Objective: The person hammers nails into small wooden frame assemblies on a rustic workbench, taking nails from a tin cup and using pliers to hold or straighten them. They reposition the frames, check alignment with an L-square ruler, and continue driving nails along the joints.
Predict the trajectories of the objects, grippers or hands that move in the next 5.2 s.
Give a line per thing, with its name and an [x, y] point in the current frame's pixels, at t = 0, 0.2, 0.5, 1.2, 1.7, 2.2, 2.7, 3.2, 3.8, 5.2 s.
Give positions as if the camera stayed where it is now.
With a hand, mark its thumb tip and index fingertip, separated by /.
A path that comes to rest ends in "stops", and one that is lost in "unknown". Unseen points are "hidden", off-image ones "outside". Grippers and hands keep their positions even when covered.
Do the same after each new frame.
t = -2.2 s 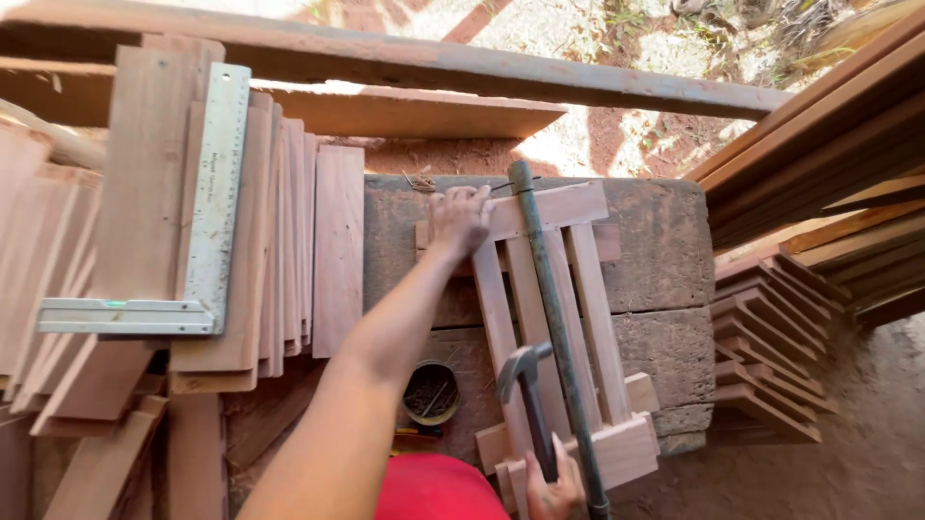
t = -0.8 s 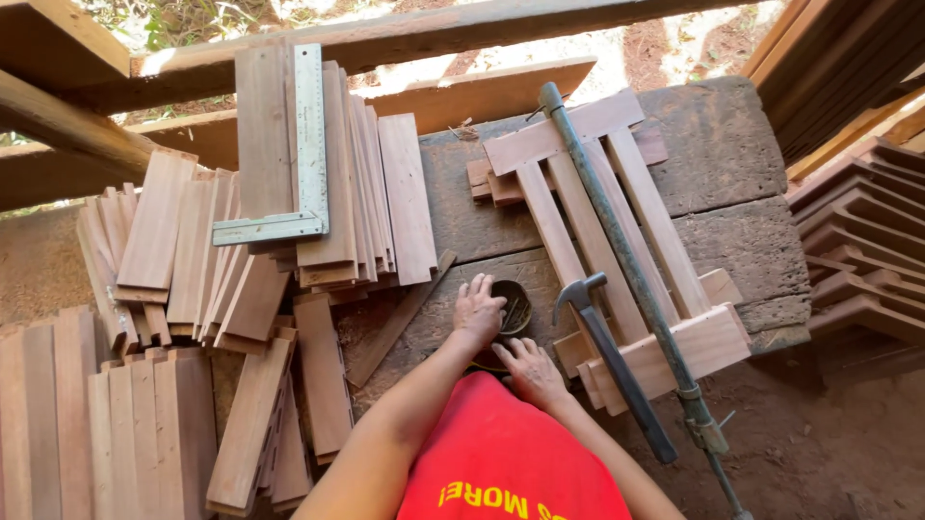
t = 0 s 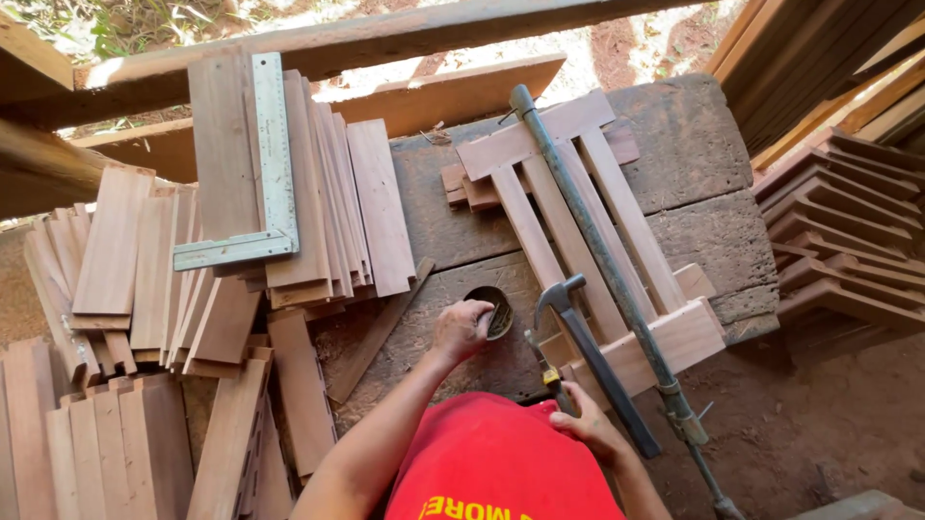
yellow-handled pliers: [551, 376] [549, 385] [546, 369] [541, 368] [548, 366] [550, 366] [571, 380] [581, 404] [569, 378] [531, 366]
small metal nail: hidden [493, 315] [504, 322] [517, 345] [534, 351] [540, 342] [564, 370] [579, 409] [555, 382] [506, 351]
left hand: [489, 315]/[491, 308] [492, 312]/[496, 308] [496, 314]/[502, 313] [514, 346]/[518, 344] [526, 351]/[528, 343] [532, 346]/[537, 340] [554, 391]/[559, 379] [567, 431]/[580, 413] [569, 398]/[570, 347] [508, 351]/[497, 374]
right hand: [555, 421]/[555, 386] [561, 420]/[543, 405] [541, 408]/[535, 388] [534, 410]/[524, 379] [537, 393]/[537, 365] [535, 386]/[542, 356] [542, 386]/[559, 353] [553, 387]/[592, 362] [552, 384]/[577, 350] [536, 388]/[559, 368]

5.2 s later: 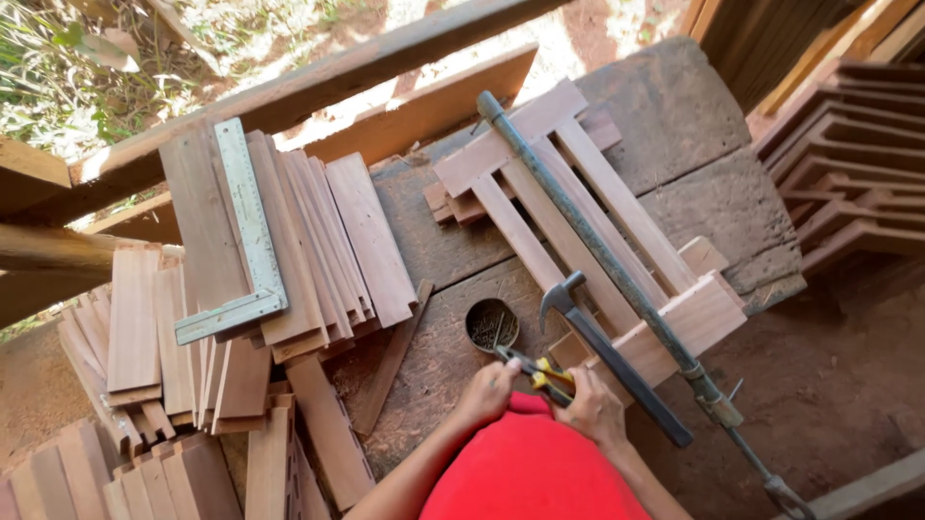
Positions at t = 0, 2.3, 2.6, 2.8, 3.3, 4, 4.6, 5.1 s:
claw hammer with dark handle: [610, 355] hidden hidden hidden [609, 309] [613, 230] [604, 222] [579, 192]
yellow-handled pliers: [539, 373] [482, 355] stops
small metal nail: [512, 361] [539, 141] [539, 143] [540, 143] [541, 149] [542, 144] [541, 145] [538, 151]
left hand: [513, 361]/[506, 384] [541, 143]/[538, 144] [541, 144]/[540, 146] [541, 144]/[541, 146] [541, 151]/[541, 149] [541, 148]/[542, 148] [540, 149]/[541, 147] [537, 156]/[538, 152]

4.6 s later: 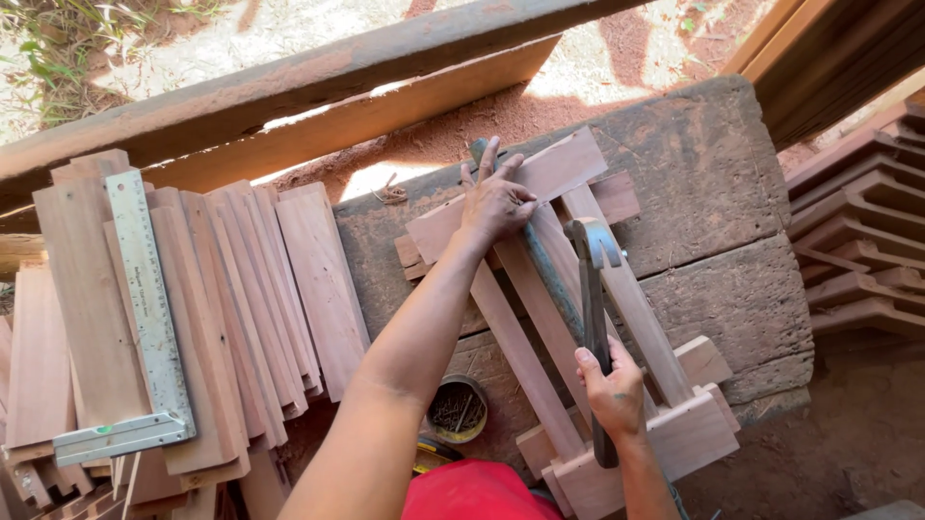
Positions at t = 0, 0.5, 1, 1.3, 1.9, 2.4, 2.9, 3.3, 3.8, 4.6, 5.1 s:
claw hammer with dark handle: [596, 325] [572, 287] [578, 280] [587, 290] [564, 291] [560, 287] [556, 283] [545, 286] [565, 285] [561, 282] [563, 292]
left hand: [533, 207]/[534, 203] [528, 214]/[530, 208] [526, 212]/[529, 208] [518, 216]/[525, 196] [497, 196]/[463, 164] stops
right hand: [581, 349]/[581, 347] [570, 308]/[584, 278] [575, 306]/[583, 279] [582, 312]/[589, 282] [567, 310]/[588, 276] [561, 312]/[584, 279] [556, 312]/[579, 282] [543, 311]/[572, 283] [552, 310]/[584, 284] [543, 312]/[578, 282] [542, 315]/[572, 285]

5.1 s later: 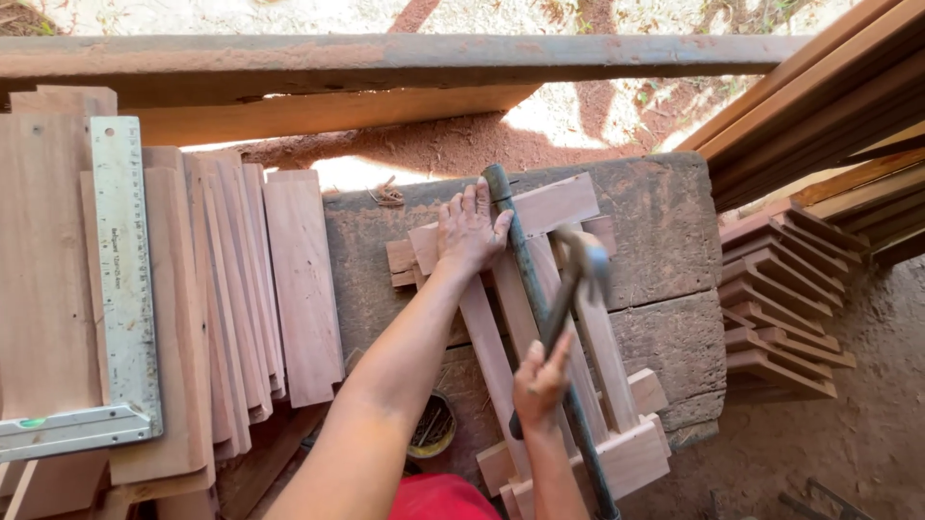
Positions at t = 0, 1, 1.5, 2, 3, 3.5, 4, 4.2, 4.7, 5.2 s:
claw hammer with dark handle: [556, 318] [574, 413] [553, 483] stops
yellow-handled pliers: [372, 479] [372, 479] [372, 479] [372, 479] [372, 479] [372, 479] outside [503, 511] outside outside
small metal nail: hidden hidden hidden hidden hidden [375, 456] [421, 512] outside outside outside
left hand: [509, 216]/[478, 178] [467, 317]/[461, 292] [362, 487]/[359, 478] [423, 438]/[422, 436] [412, 467]/[416, 445] [374, 454]/[376, 442] outside/[409, 502] outside outside outside
right hand: [535, 338]/[565, 312] [565, 450]/[587, 423] [547, 508]/[569, 487] outside/[504, 508] outside/[400, 496] outside/[452, 483] outside outside/[474, 508] outside outside

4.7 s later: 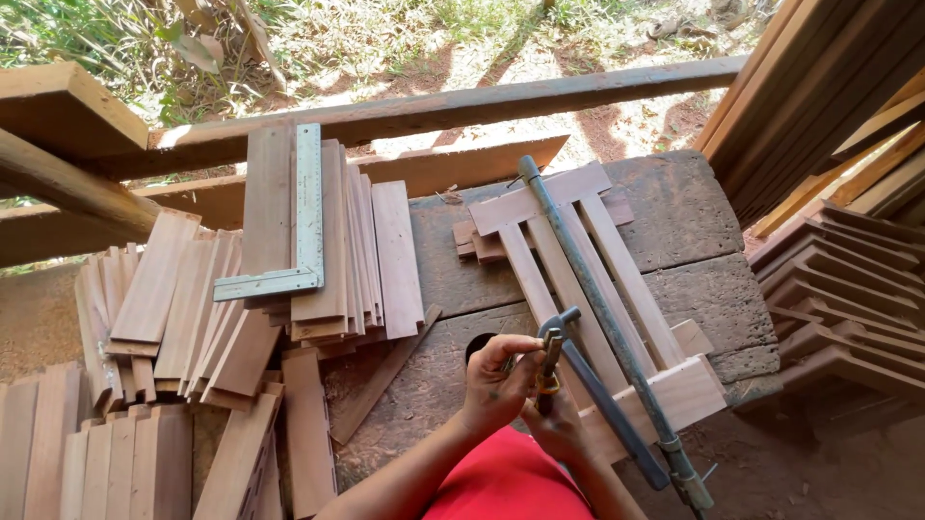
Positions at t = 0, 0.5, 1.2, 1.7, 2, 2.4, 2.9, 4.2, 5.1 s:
yellow-handled pliers: [548, 373] [560, 385] [566, 388] [573, 395] [545, 385] [531, 375] [492, 393] [510, 370] [462, 378]
small metal nail: [543, 348] [554, 364] [563, 394] [567, 402] [528, 385] [509, 352] [463, 372] [436, 370] [490, 273]
left hand: [537, 358]/[535, 349] [544, 372]/[543, 367] [553, 413]/[554, 392] [555, 418]/[561, 399] [542, 399]/[540, 339] [524, 372]/[523, 353] [470, 371]/[466, 386] [436, 370]/[439, 370] [488, 276]/[489, 269]
right hand: [516, 399]/[524, 365] [546, 396]/[553, 358] [536, 398]/[555, 353] [545, 400]/[568, 355] [534, 392]/[544, 363] [531, 403]/[535, 362] [495, 409]/[510, 396] [514, 408]/[501, 393] [587, 402]/[607, 376]

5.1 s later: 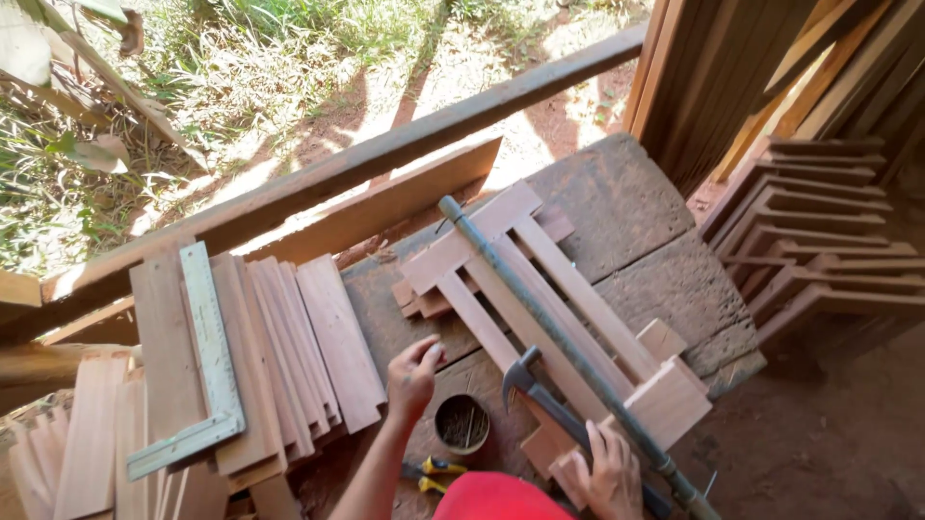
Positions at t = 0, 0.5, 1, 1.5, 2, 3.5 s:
claw hammer with dark handle: [575, 429] [582, 407] [588, 389] [611, 355] [597, 337] [556, 266]
small metal nail: [438, 344] [509, 215] [515, 219] stops
left hand: [435, 349]/[437, 338] [507, 216]/[507, 215] [516, 220]/[516, 218] [517, 219]/[515, 220] stops

